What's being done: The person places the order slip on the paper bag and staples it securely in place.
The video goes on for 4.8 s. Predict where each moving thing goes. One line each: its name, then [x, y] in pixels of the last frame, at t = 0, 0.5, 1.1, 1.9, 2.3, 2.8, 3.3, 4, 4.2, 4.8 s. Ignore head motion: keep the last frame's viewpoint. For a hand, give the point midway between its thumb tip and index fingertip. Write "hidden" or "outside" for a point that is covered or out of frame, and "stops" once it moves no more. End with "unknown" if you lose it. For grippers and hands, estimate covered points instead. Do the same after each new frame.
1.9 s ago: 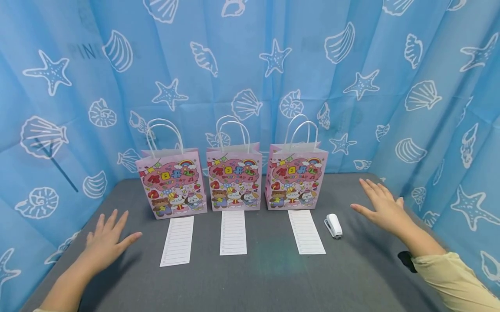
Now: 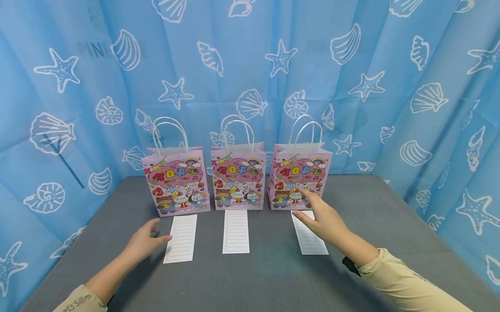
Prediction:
left hand: [170, 228] [172, 230] [174, 230] [173, 231] [175, 232] [175, 230] [176, 230] [178, 233] stops
right hand: [302, 201] [285, 204] [265, 207] [241, 220] [229, 226] [218, 231] [212, 229] [200, 229] [197, 231] [198, 234]

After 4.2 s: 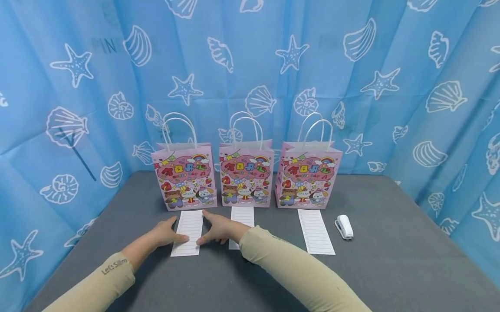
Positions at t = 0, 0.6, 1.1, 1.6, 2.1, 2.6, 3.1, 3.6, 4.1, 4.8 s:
white lined order slip: [188, 232] [189, 233] [188, 233] [188, 234] [191, 230] [192, 220] [190, 209] [188, 202] [186, 188] [187, 179]
left hand: [185, 228] [185, 229] [187, 229] [183, 226] [187, 224] [187, 212] [184, 199] [181, 191] [175, 176] [174, 147]
right hand: [204, 227] [205, 229] [203, 229] [203, 229] [206, 225] [207, 203] [206, 197] [204, 187] [202, 176] [201, 169]

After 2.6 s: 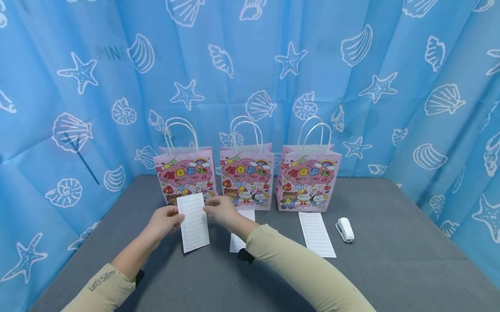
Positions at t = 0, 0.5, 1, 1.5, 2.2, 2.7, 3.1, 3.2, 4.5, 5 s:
white lined order slip: [194, 223] [191, 212] [190, 204] [188, 190] [188, 182] [187, 179] [189, 177] stops
left hand: [188, 215] [186, 202] [183, 194] [177, 179] [176, 151] [180, 156] [182, 157] stops
right hand: [208, 206] [207, 200] [205, 190] [204, 179] [202, 172] [200, 169] [201, 161] [204, 152] stops

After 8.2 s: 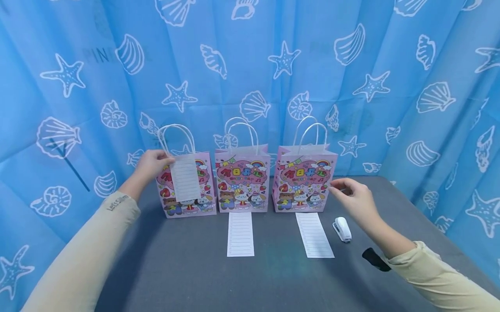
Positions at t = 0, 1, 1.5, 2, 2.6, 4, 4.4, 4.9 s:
small white stapler: [342, 229] [342, 229] [342, 229] [341, 229] [339, 229] [327, 209] [319, 207] [310, 206]
right hand: [335, 186] [349, 211] [351, 222] [349, 223] [343, 228] [329, 204] [322, 202] [310, 201]

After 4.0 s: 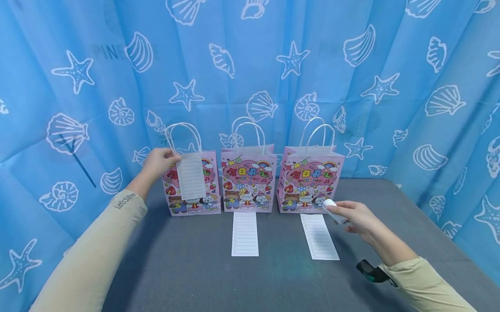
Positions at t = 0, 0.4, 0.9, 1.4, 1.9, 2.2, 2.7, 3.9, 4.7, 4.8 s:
small white stapler: [334, 211] [326, 209] [317, 207] [308, 205] [300, 202] [293, 199] [284, 194] [265, 184] [239, 175] [237, 174]
right hand: [335, 206] [328, 204] [316, 203] [307, 200] [300, 197] [295, 195] [287, 189] [267, 180] [242, 174] [239, 173]

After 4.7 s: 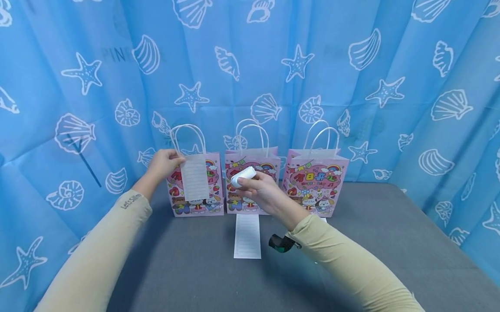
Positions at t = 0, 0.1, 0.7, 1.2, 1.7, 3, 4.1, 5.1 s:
small white stapler: [243, 177] [241, 176] [223, 165] [207, 158] [193, 153] [191, 157] [229, 139] [277, 149]
left hand: [188, 159] [188, 159] [188, 159] [188, 160] [189, 159] [189, 159] [177, 150] [176, 176]
right hand: [246, 176] [243, 174] [225, 164] [207, 158] [194, 156] [192, 161] [229, 136] [275, 147]

